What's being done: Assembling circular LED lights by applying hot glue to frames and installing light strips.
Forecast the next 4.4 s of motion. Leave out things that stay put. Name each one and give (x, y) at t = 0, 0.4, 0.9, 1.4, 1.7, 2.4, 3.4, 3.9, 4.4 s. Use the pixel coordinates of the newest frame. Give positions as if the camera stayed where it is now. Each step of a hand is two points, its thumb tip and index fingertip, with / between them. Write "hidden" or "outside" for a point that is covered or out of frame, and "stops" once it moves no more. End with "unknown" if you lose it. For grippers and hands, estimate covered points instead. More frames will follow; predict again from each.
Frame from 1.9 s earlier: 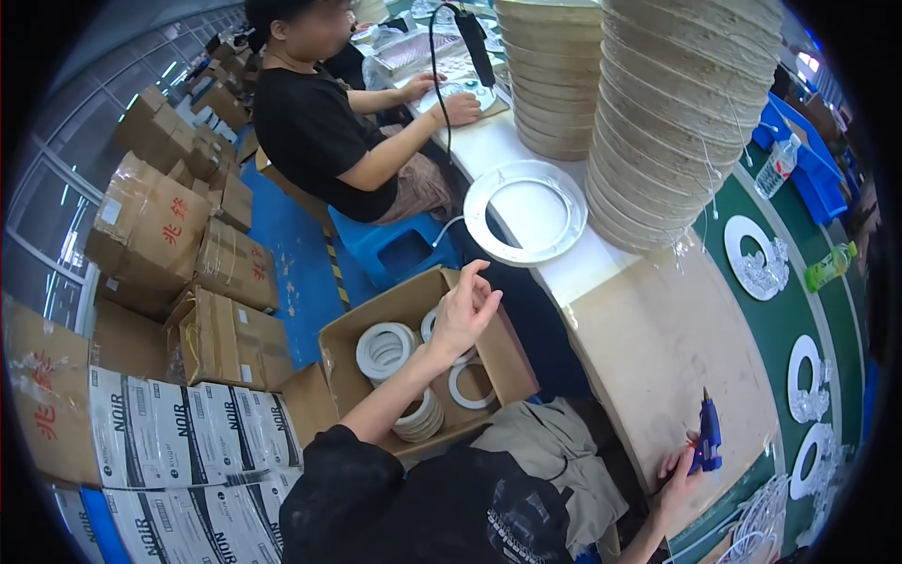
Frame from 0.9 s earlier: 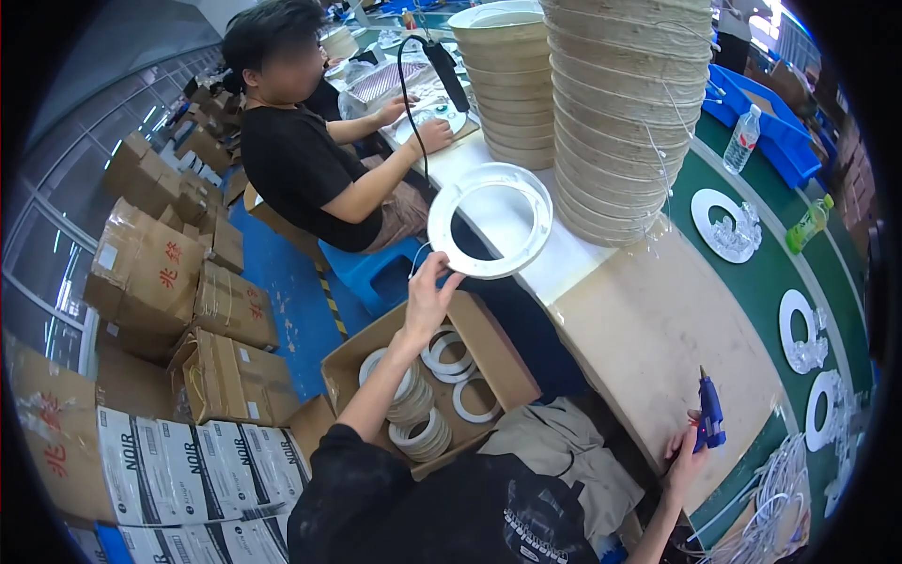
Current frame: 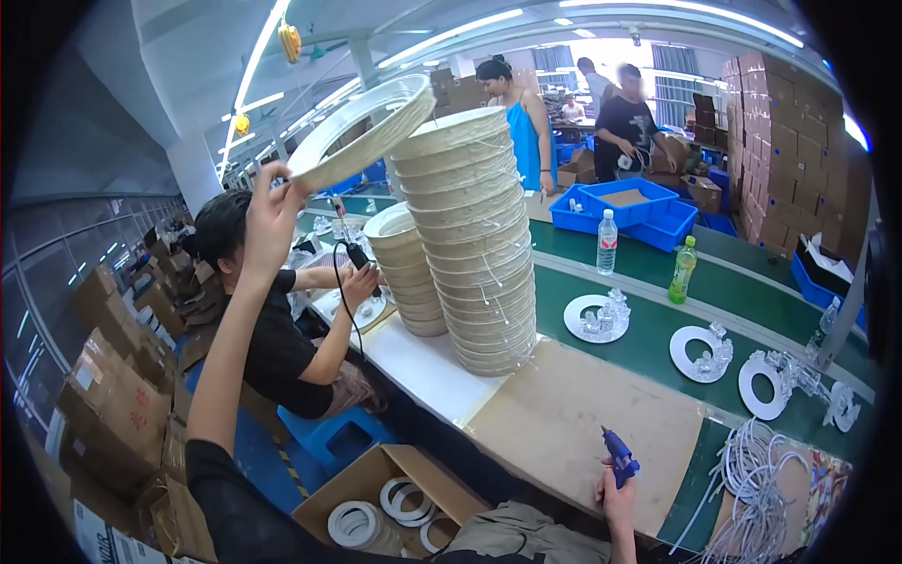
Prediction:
white ring lamp frame with wire: (359, 134) (387, 89) (444, 111) (450, 117) (452, 115) (445, 120) stops
blue hot glue gun: (619, 455) (619, 456) (618, 458) (618, 458) (618, 459) (622, 462) (688, 450) (663, 461) (660, 455)
white ring lamp frame: hidden hidden hidden hidden hidden hidden (360, 529) (358, 513) (377, 535)
left hand: (295, 190)/(288, 181) (335, 123)/(326, 121) (399, 127)/(383, 120) (406, 133)/(392, 125) (404, 134)/(394, 123) (390, 166)/(382, 121) (367, 531)/(366, 534) (367, 504)/(382, 511) (387, 529)/(394, 544)
right hand: (606, 469)/(605, 463) (605, 471)/(604, 464) (605, 471)/(605, 464) (603, 472)/(604, 465) (604, 472)/(605, 465) (606, 476)/(607, 469) (670, 463)/(668, 457) (642, 466)/(639, 466) (636, 458)/(634, 458)

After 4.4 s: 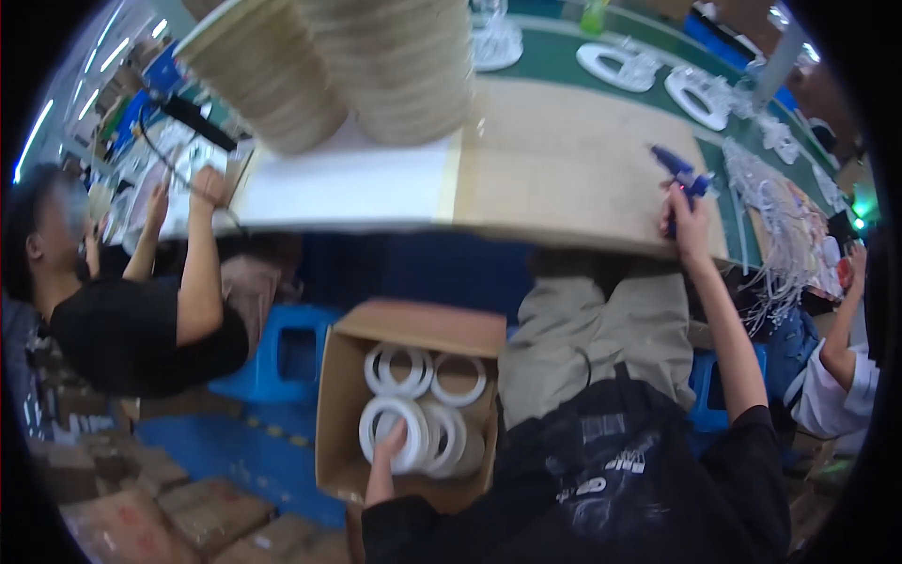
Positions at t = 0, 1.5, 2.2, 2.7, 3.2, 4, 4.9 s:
blue hot glue gun: (681, 173) (696, 186) (695, 176) (721, 170) (736, 173) stops
stack of white ring frames: (407, 434) (587, 99) (531, 129) (543, 125) (571, 97) (556, 138) (531, 122)
white ring lamp frame: (392, 433) (575, 99) (501, 130) (512, 134) (558, 124) (475, 229) (449, 217)
left hand: (395, 419)/(412, 427) (656, 141)/(634, 135) (555, 173)/(546, 171) (553, 170)/(545, 176) (590, 153)/(581, 134) (514, 222)/(499, 211) (520, 230)/(485, 199)
right hand: (663, 180)/(653, 183) (685, 204)/(667, 199) (686, 204)/(666, 203) (709, 184)/(698, 201) (726, 216)/(727, 223) (588, 136)/(581, 122) (571, 83)/(570, 71)

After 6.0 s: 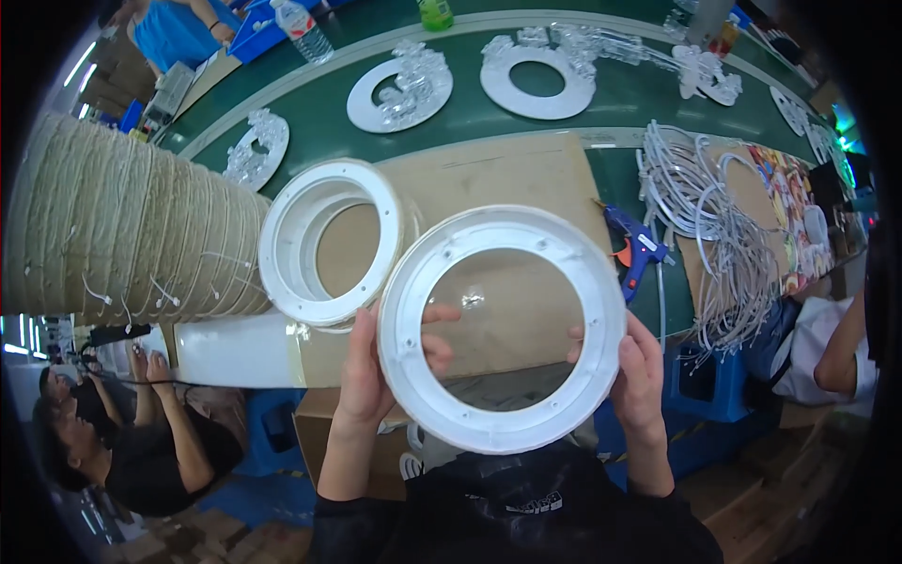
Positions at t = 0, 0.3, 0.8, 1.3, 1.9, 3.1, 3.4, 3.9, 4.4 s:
white ring lamp frame: (502, 329) (512, 289) (531, 296) (546, 312) (522, 288) (509, 303) stops
left hand: (357, 304)/(434, 293) (348, 295)/(420, 259) (371, 306)/(430, 283) (468, 347)/(475, 347) (470, 333)/(468, 353) (452, 340)/(445, 366) (453, 346)/(447, 369) (427, 342)/(425, 371) (430, 342)/(428, 370)
right hand: (630, 333)/(594, 307) (644, 314)/(608, 290) (655, 311)/(612, 291) (639, 292)/(622, 258) (588, 252)/(590, 225) (731, 257)/(739, 241) (731, 261)/(736, 250) (745, 248)/(749, 242) (706, 245)/(712, 242)

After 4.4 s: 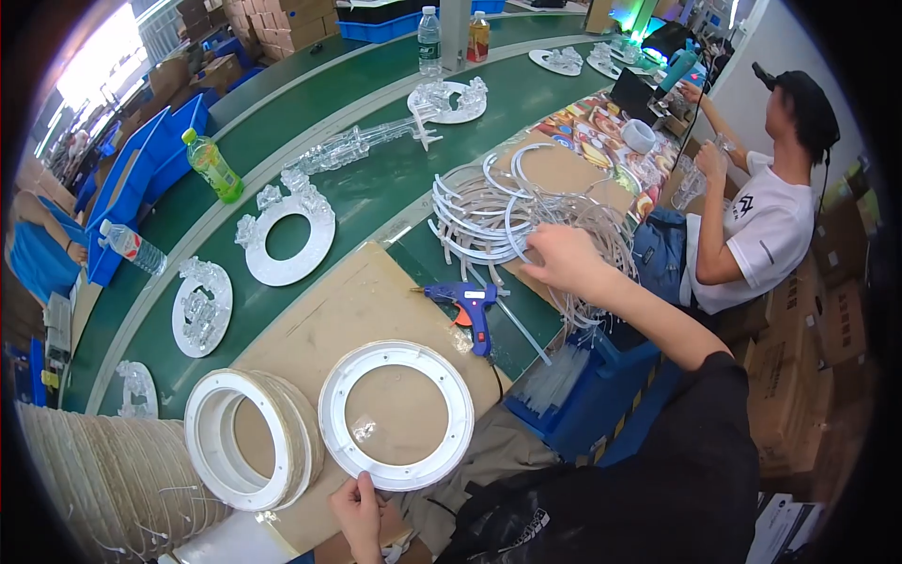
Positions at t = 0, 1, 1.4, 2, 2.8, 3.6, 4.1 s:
white LED light strip: (524, 251) (589, 85) (454, 411) (349, 361) (365, 361) stops
left hand: (365, 473)/(380, 494) (364, 484)/(374, 500) (418, 510)/(424, 413) (328, 464)/(325, 441) (346, 440)/(333, 420) (368, 447)/(347, 434) (390, 465)/(363, 440)
right hand: (533, 252)/(538, 244) (622, 115)/(591, 92) (494, 250)/(458, 221) (419, 339)/(454, 349) (405, 355)/(398, 347) (407, 349)/(404, 341) (400, 352)/(399, 343)

